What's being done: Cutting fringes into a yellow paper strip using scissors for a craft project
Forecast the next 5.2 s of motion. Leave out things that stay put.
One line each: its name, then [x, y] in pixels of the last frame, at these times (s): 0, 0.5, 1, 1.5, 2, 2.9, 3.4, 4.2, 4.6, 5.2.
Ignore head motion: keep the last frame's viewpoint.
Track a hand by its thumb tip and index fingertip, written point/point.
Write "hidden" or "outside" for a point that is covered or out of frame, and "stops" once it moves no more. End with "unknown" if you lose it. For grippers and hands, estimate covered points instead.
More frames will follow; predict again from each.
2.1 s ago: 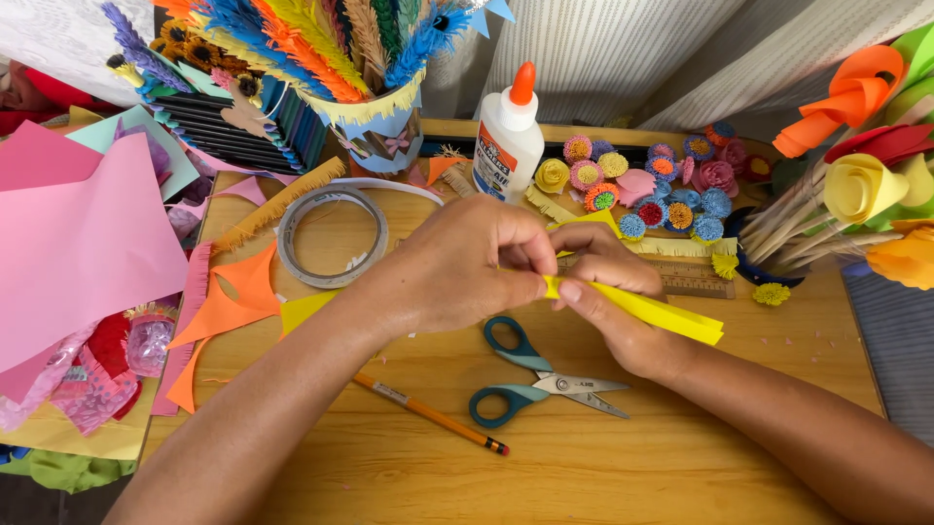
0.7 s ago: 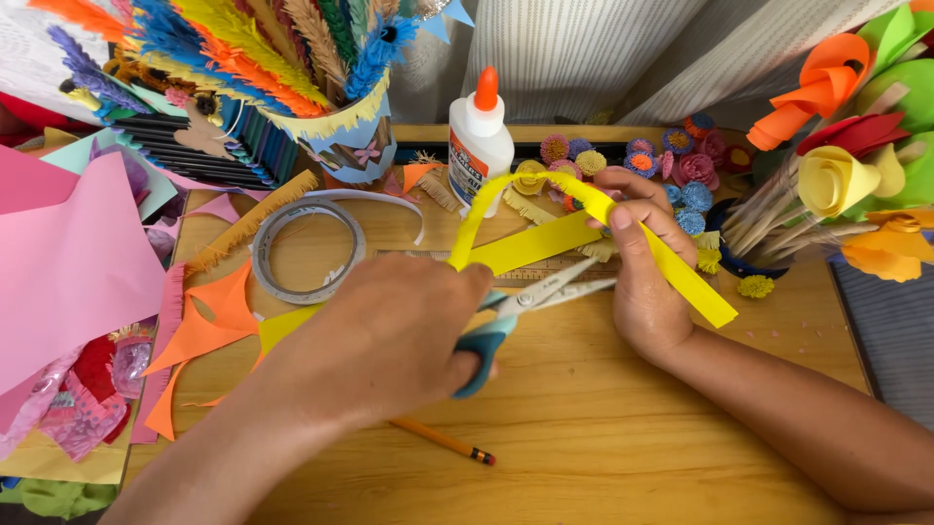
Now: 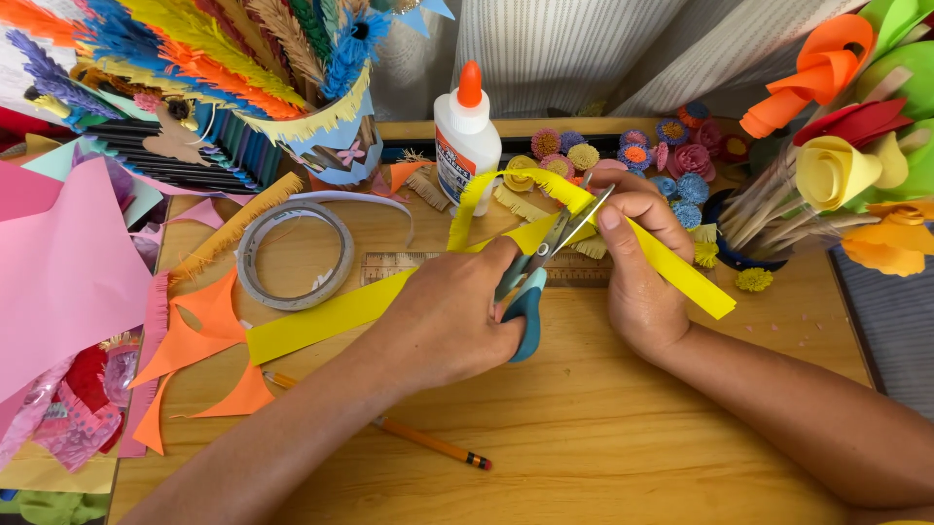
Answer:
teal-handled scissors: [539, 257] [556, 261] stops
left hand: [513, 322]/[516, 282] [538, 321]/[541, 279] [547, 325]/[548, 278] [542, 326]/[543, 275] [543, 326]/[546, 276] [550, 331]/[554, 278] [548, 330]/[555, 281] [549, 328]/[552, 279] [546, 325]/[551, 279] [541, 322]/[552, 279]
right hand: [608, 204]/[601, 222] [603, 217]/[609, 228] stops

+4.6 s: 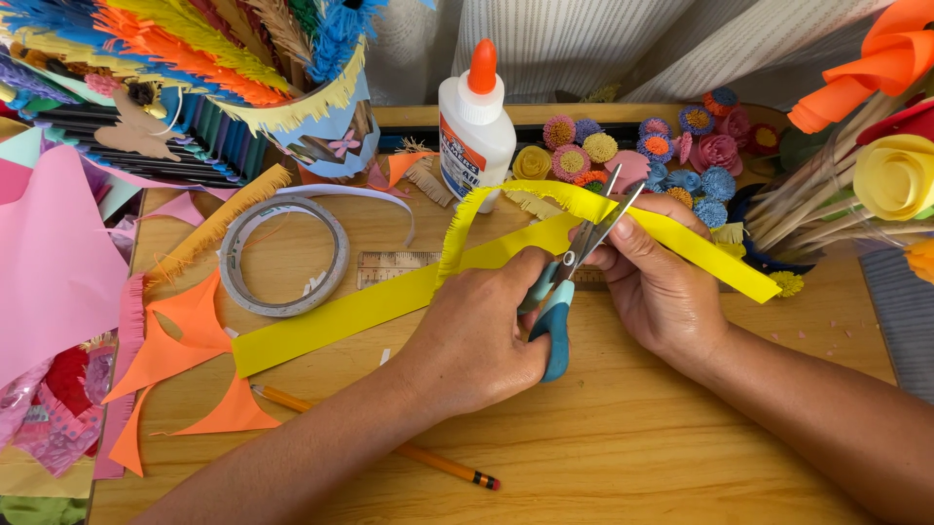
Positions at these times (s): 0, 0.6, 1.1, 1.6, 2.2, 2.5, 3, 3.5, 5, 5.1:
fringed yellow paper strip: [578, 200] [579, 198] [578, 197] [578, 195] [578, 195] [598, 189] [601, 198] [599, 200] [577, 213] [576, 214]
left hand: [548, 333]/[554, 282] [543, 330]/[555, 281] [542, 328]/[551, 276] [541, 327]/[549, 273] [542, 328]/[550, 277] [543, 344]/[549, 281] [540, 353]/[546, 315] [541, 343]/[534, 324] [546, 352]/[535, 326] [545, 350]/[538, 325]
right hand: [615, 221]/[614, 211] [612, 222]/[614, 213] [615, 220]/[616, 212] [615, 218]/[614, 211] [616, 217]/[615, 210] [641, 213]/[638, 210] [641, 230]/[640, 211] [639, 232]/[637, 220] [619, 241]/[623, 233] [618, 242]/[618, 232]

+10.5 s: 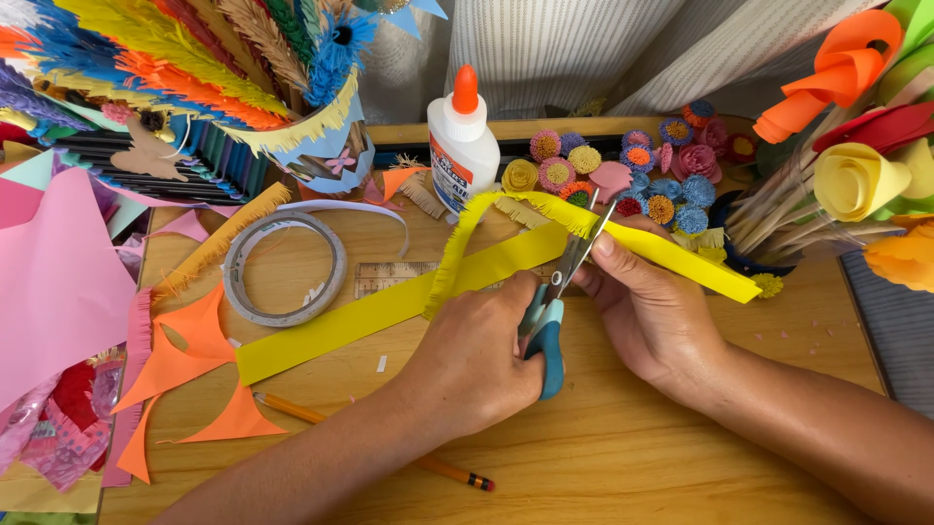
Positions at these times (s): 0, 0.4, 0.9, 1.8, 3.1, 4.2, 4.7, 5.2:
left hand: [533, 353]/[529, 330] [531, 350]/[523, 328] [530, 348]/[527, 326] [541, 351]/[534, 326] [559, 358]/[552, 321] [555, 359]/[554, 318] [561, 360]/[544, 330] [556, 352]/[539, 327]

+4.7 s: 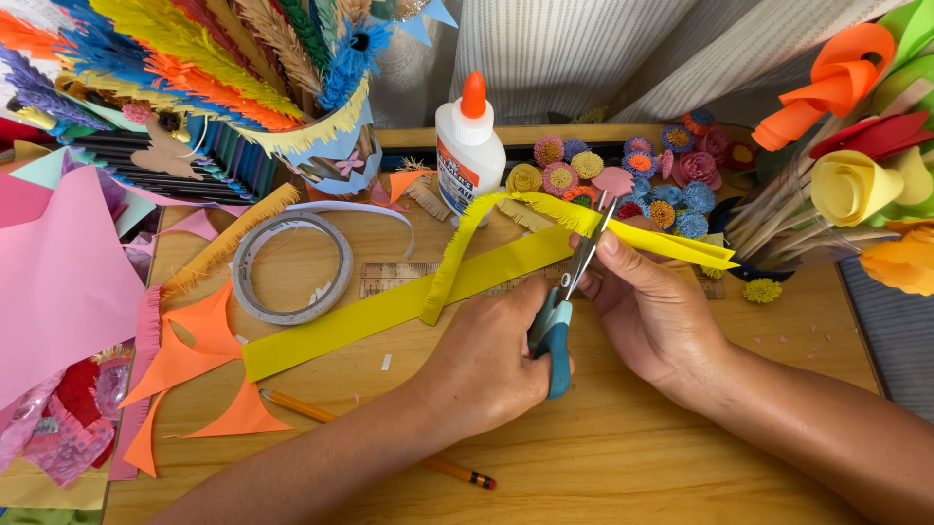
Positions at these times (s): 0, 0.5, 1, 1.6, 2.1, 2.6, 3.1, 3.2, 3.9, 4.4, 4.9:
left hand: [563, 361]/[547, 331] [558, 353]/[542, 328] [540, 347]/[538, 322] [548, 353]/[551, 314] [560, 361]/[577, 298] [554, 356]/[533, 337] [548, 356]/[536, 333] [546, 357]/[543, 328] [551, 358]/[544, 325] [555, 361]/[539, 333] [553, 366]/[539, 336]
right hand: [601, 240]/[599, 219] [604, 238]/[607, 216] [605, 237]/[608, 211] [604, 241]/[608, 222] [602, 241]/[608, 223] [614, 239]/[630, 198] [614, 232]/[622, 216] [615, 231]/[619, 212] [601, 240]/[613, 223] stops

